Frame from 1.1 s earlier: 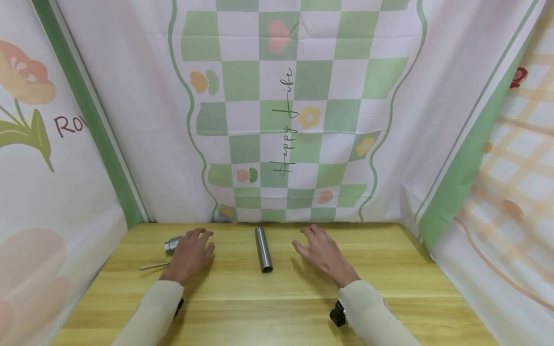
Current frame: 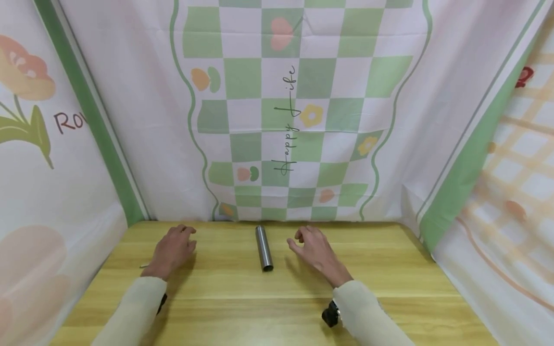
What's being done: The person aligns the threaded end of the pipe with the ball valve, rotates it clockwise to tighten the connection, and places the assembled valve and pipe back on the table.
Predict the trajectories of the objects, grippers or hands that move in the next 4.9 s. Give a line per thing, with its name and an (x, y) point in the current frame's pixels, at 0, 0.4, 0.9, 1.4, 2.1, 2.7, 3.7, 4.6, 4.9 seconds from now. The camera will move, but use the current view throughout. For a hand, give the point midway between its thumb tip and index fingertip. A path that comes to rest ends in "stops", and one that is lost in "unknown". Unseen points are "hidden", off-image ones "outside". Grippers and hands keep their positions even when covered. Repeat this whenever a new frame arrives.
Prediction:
left hand: (206, 238) (198, 237) (191, 239) (187, 240) stops
right hand: (304, 241) (299, 243) (292, 244) (287, 246) (278, 249) (276, 252) (278, 255) (285, 251) (288, 247)

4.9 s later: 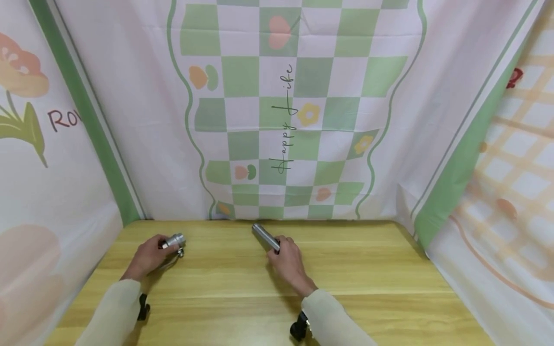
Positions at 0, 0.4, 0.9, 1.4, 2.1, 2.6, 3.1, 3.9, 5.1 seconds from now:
metal ball valve with lever handle: (174, 241) (174, 241) (175, 241) (180, 243) (184, 245) (190, 246) (198, 248) (211, 251) (231, 257)
threaded steel pipe: (267, 238) (268, 235) (271, 234) (277, 235) (285, 235) (289, 237) (290, 238) (290, 241) (297, 244)
left hand: (184, 243) (185, 241) (188, 242) (192, 242) (197, 244) (204, 244) (212, 247) (225, 250) (244, 255)
right hand: (285, 245) (287, 236) (290, 232) (297, 234) (308, 234) (311, 235) (313, 236) (314, 238) (321, 240)

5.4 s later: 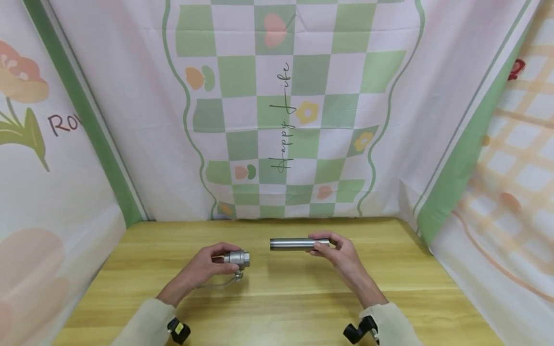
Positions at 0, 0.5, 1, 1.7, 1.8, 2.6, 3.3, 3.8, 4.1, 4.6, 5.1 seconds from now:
metal ball valve with lever handle: (237, 259) (242, 262) (246, 264) (251, 267) stops
threaded steel pipe: (299, 245) (301, 249) (300, 255) (301, 261) (301, 262) (299, 267) stops
left hand: (250, 257) (255, 260) (259, 262) (265, 265) stops
right hand: (325, 240) (327, 245) (326, 251) (328, 258) (328, 259) (328, 266) (321, 266) stops

